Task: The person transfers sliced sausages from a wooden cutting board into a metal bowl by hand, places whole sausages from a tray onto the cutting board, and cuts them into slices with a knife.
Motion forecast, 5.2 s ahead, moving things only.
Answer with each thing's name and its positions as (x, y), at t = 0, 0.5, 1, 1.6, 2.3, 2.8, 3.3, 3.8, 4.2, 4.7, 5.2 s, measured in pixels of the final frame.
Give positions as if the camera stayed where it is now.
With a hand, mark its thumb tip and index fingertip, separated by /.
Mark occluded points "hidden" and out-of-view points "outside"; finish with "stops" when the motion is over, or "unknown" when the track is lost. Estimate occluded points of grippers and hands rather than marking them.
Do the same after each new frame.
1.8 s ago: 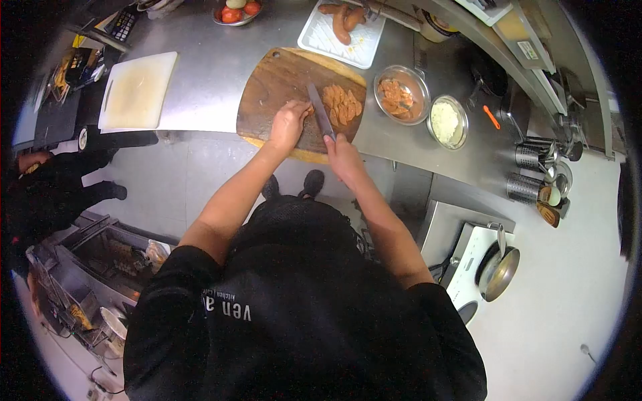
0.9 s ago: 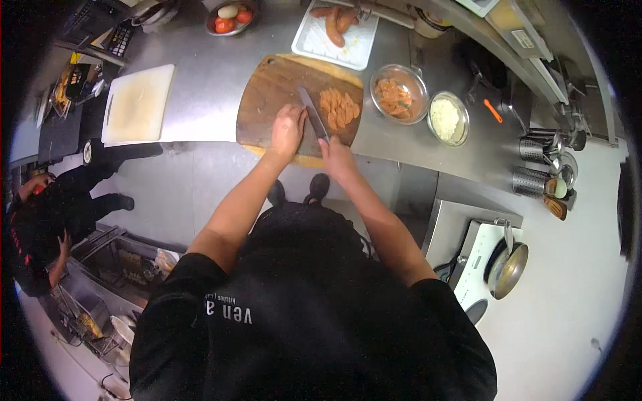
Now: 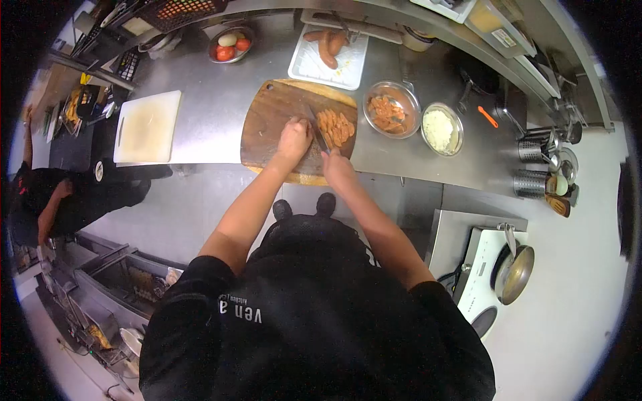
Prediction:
kitchen knife: (317, 130) (360, 144) (341, 134) (418, 127) (429, 124) (434, 130) (400, 135) (379, 128) (325, 134) (312, 138) (310, 139)
pile of sausage slices: (335, 127) (337, 127) (327, 119) (388, 108) (390, 111) hidden hidden hidden hidden hidden hidden
curved sausage: (325, 52) (325, 52) (325, 52) (325, 52) (325, 52) (325, 52) (323, 43) (319, 91) (305, 130) (301, 137) (303, 136)
left hand: (308, 130)/(308, 125) (334, 151)/(318, 111) (327, 135)/(320, 104) (381, 120)/(379, 93) (354, 119)/(352, 114) (380, 97)/(384, 75) (329, 54)/(314, 51) (317, 89)/(325, 95) (308, 136)/(308, 143) (303, 141)/(300, 136) (302, 142)/(292, 120)
right hand: (324, 152)/(334, 155) (365, 156)/(373, 161) (344, 144)/(350, 154) (420, 135)/(428, 139) (437, 149)/(445, 141) (439, 153)/(449, 146) (411, 166)/(408, 169) (384, 153)/(381, 154) (332, 158)/(335, 156) (318, 162)/(324, 155) (315, 159)/(325, 154)

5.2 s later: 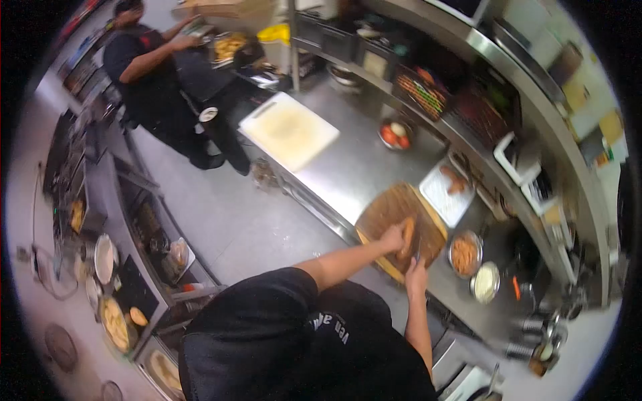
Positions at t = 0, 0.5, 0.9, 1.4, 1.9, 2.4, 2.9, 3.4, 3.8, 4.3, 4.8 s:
kitchen knife: (417, 244) (410, 241) (405, 235) (406, 236) stops
right hand: (414, 258)/(418, 259) (406, 257)/(413, 255) (402, 252)/(410, 247) (401, 253)/(409, 249) (400, 253)/(409, 249) stops

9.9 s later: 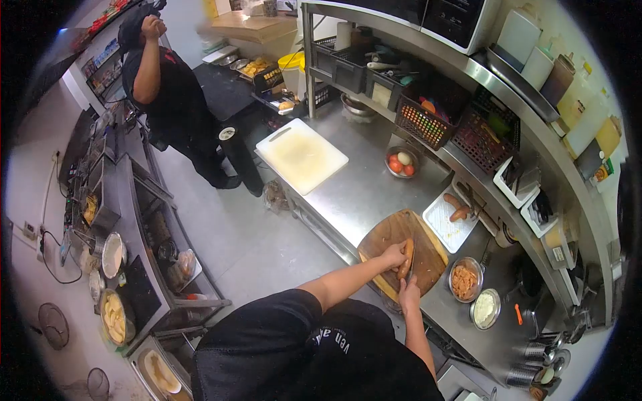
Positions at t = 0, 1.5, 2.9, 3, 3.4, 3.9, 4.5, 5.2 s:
left hand: (409, 257)/(408, 239) (407, 259)/(407, 240) (402, 259)/(409, 238) (403, 258)/(409, 238) (403, 259)/(409, 238) (405, 259)/(409, 238) (402, 261)/(408, 239) (402, 268)/(408, 242)
right hand: (403, 279)/(412, 276) (408, 277)/(413, 278) (413, 270)/(416, 275) (413, 270)/(417, 274) (413, 268)/(415, 273) (408, 275)/(412, 279) (405, 279)/(409, 284) (402, 284)/(406, 289)

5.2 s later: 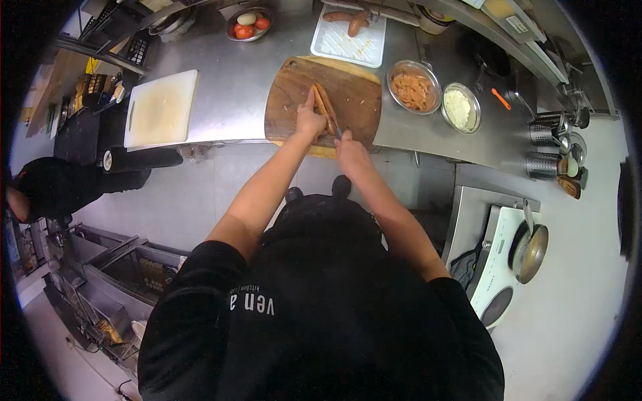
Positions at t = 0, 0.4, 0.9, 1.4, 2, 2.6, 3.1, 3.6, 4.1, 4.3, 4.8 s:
kitchen knife: (332, 117) (333, 122) (335, 127) (342, 138) (362, 126) (336, 105) (331, 105) (335, 116) (363, 143) (382, 125) (384, 131)
curved sausage: (326, 108) (324, 109) (325, 107) (325, 105) (327, 104) (325, 106) (324, 107) (323, 107) (313, 102) (288, 97) (303, 98)
left hand: (327, 122)/(313, 91) (323, 121)/(312, 91) (324, 121)/(311, 90) (325, 116)/(311, 88) (321, 98)/(304, 87) (320, 96)/(307, 82) (321, 96)/(308, 83) (318, 95)/(307, 83) (315, 105)/(294, 84) (307, 99)/(293, 77) (344, 98)/(320, 81)
right hand: (338, 141)/(347, 142) (338, 144)/(347, 147) (340, 146)/(348, 147) (346, 155)/(355, 155) (373, 159)/(381, 164) (346, 124)/(356, 128) (338, 123)/(347, 126) (338, 130)/(347, 131) (387, 165)/(392, 170) (392, 151)/(396, 158) (390, 155)/(392, 157)

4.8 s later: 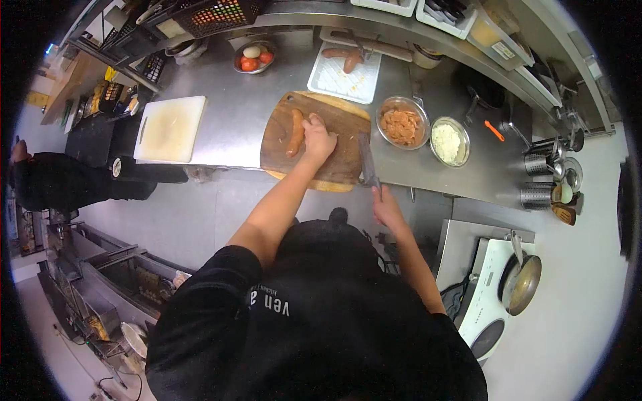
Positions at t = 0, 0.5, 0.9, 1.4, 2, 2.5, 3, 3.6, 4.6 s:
kitchen knife: (369, 165) (356, 153) (374, 154) (369, 141) (361, 145) (361, 146) (361, 147) (354, 133) (352, 146)
lengthwise sausage half: (319, 130) (335, 150) (343, 153) (347, 148) (346, 147) (347, 147) (346, 149) (343, 147) (339, 147)
left hand: (333, 133)/(312, 117) (334, 149)/(330, 131) (344, 159)/(360, 150) (346, 155)/(352, 132) (346, 146)/(352, 132) (350, 143)/(350, 132) (350, 145)/(349, 135) (346, 148)/(347, 133) (338, 150)/(340, 132)
right hand: (373, 189)/(377, 191) (362, 171)/(368, 177) (379, 174)/(384, 179) (372, 163)/(377, 167) (365, 167)/(372, 170) (365, 163)/(371, 169) (368, 167)/(374, 173) (361, 153)/(367, 157) (359, 167)/(367, 174)

